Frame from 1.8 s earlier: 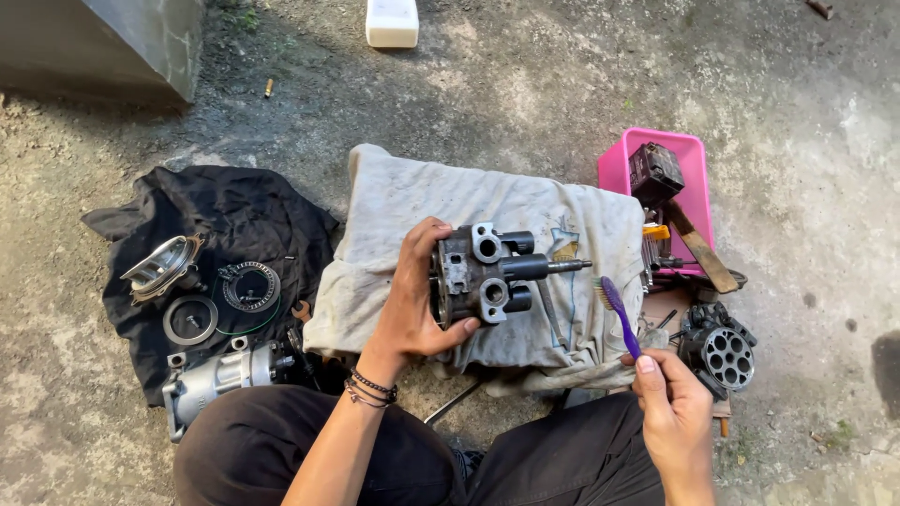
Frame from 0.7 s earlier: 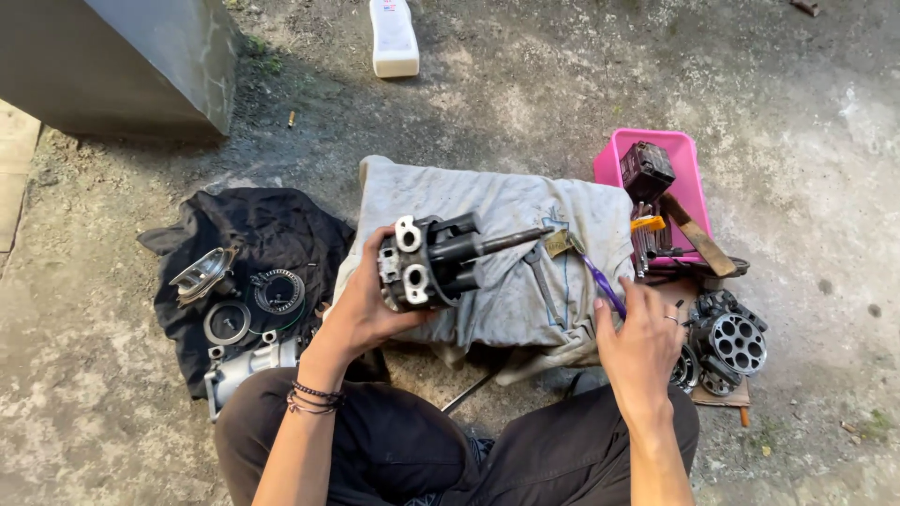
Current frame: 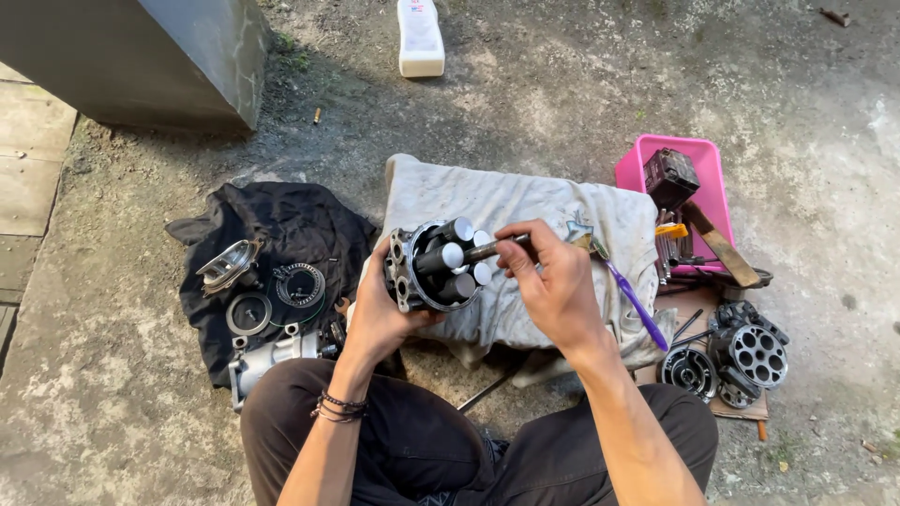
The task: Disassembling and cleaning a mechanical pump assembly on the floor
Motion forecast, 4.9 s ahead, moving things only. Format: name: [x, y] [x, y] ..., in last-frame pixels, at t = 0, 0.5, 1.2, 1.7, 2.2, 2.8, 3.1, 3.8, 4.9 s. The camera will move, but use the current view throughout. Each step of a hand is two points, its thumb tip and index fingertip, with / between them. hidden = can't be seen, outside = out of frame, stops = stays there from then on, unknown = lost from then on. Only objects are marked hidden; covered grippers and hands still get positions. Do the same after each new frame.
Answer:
piston and shaft assembly: [436, 266] [487, 279] [483, 266] [475, 267] [484, 264] [442, 260] [458, 267] [471, 260] [471, 260]
round metal cylinder block: [751, 351] [751, 351] [751, 351] [751, 351] [751, 351] [751, 351] [751, 351] [751, 351] [819, 346]
left hand: [451, 314]/[401, 230] [497, 336]/[461, 250] [484, 321]/[447, 247] [486, 327]/[429, 216] [477, 272]/[466, 222] [418, 266]/[424, 237] [448, 270]/[429, 219] [431, 282]/[433, 250] [443, 298]/[409, 265]
right hand: [497, 244]/[494, 242] [519, 255]/[518, 251] [512, 240]/[510, 238] [496, 252]/[491, 240] [613, 308]/[601, 313] [667, 396]/[663, 392] [700, 383]/[695, 378] [722, 367]/[732, 356] [801, 352]/[850, 350]

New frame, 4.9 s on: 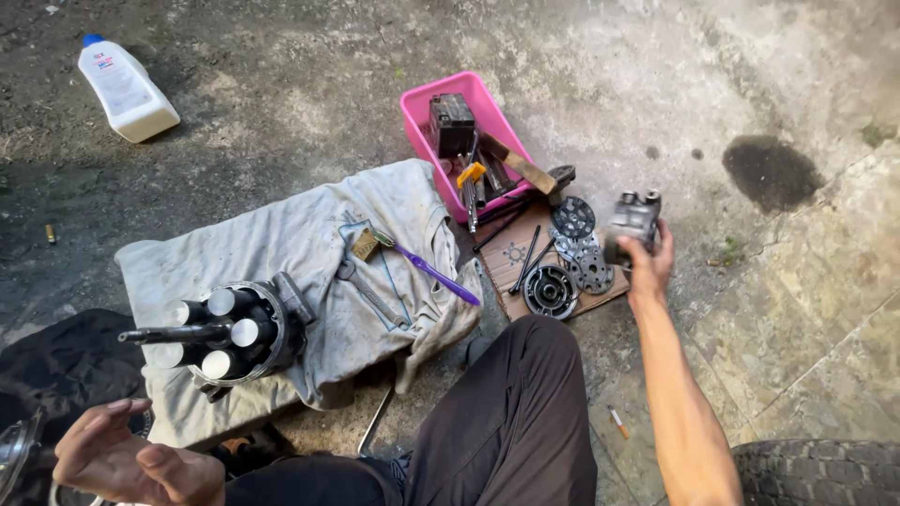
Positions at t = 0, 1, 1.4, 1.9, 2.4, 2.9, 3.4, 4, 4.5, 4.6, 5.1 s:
purple toothbrush: [427, 267] [427, 267] [427, 267] [427, 267] [427, 267] [427, 267] [427, 267] [427, 267] [423, 252] [408, 248] [377, 285]
round metal cylinder block: [634, 228] [428, 365] [378, 492] [385, 438] [369, 419] [348, 417] [373, 419] [338, 392] [371, 385] [378, 394] [402, 410]
left hand: [144, 448]/[109, 416] outside/[193, 483] outside/[364, 421] [320, 458]/[373, 405] [318, 440]/[366, 391] [292, 452]/[345, 393] [324, 465]/[354, 399] [292, 447]/[314, 369] [325, 429]/[347, 367] [332, 429]/[360, 366] [362, 436]/[383, 385]
right hand: [621, 241]/[660, 218] [515, 355]/[415, 294] [425, 435]/[342, 426] [434, 403]/[398, 401] [422, 410]/[389, 413] [458, 406]/[451, 415] [442, 443]/[444, 446] [481, 310]/[510, 280] [475, 256]/[483, 261] [454, 260]/[467, 274] [420, 300]/[444, 299]

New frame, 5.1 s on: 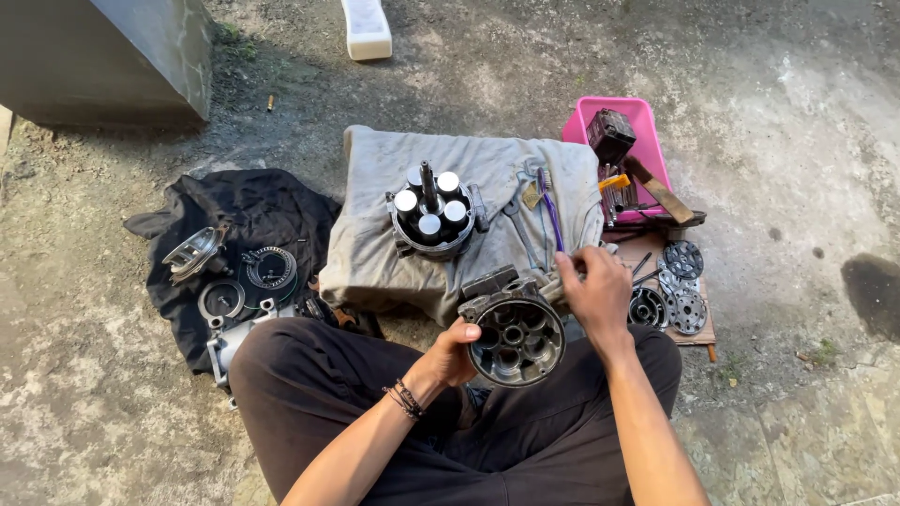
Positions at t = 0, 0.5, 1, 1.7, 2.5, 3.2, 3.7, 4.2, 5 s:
purple toothbrush: [553, 215] [571, 214] [571, 214] [571, 214] [571, 214] hidden hidden hidden hidden
round metal cylinder block: [513, 333] [496, 327] [493, 316] [542, 266] [554, 260] [557, 268] [553, 264] [550, 258] [534, 248]
light grey cloth: [478, 222] [489, 233] [508, 235] [521, 235] [505, 252] [508, 253] [497, 251] [505, 256] [488, 246]
left hand: [479, 337]/[501, 310] [459, 332]/[484, 307] [454, 314]/[483, 291] [514, 277]/[530, 245] [535, 262]/[539, 245] [547, 265]/[547, 248] [540, 262]/[544, 247] [539, 254]/[539, 241] [539, 254]/[536, 245]
right hand: [556, 255]/[571, 265] [595, 290]/[607, 282] [593, 308]/[593, 296] [604, 337]/[597, 320] [549, 321]/[549, 319] [555, 335]/[535, 318] [534, 312]/[544, 308] [544, 306]/[550, 309] [541, 257]/[543, 258]

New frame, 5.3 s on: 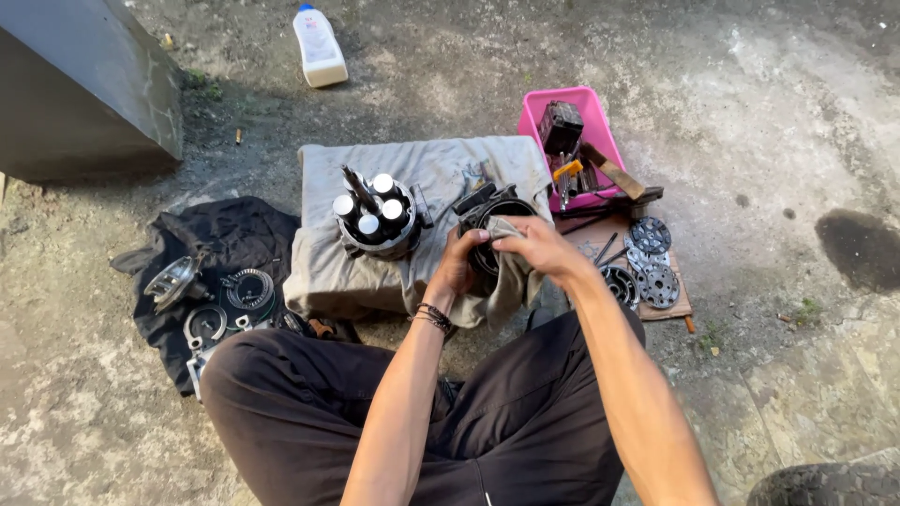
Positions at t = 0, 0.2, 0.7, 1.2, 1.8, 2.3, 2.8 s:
right hand: [499, 251]/[482, 235] [497, 250]/[481, 236] [505, 259]/[497, 258] [495, 275]/[500, 268] [490, 239]/[493, 236] [525, 277]/[520, 245] [560, 285]/[534, 271]

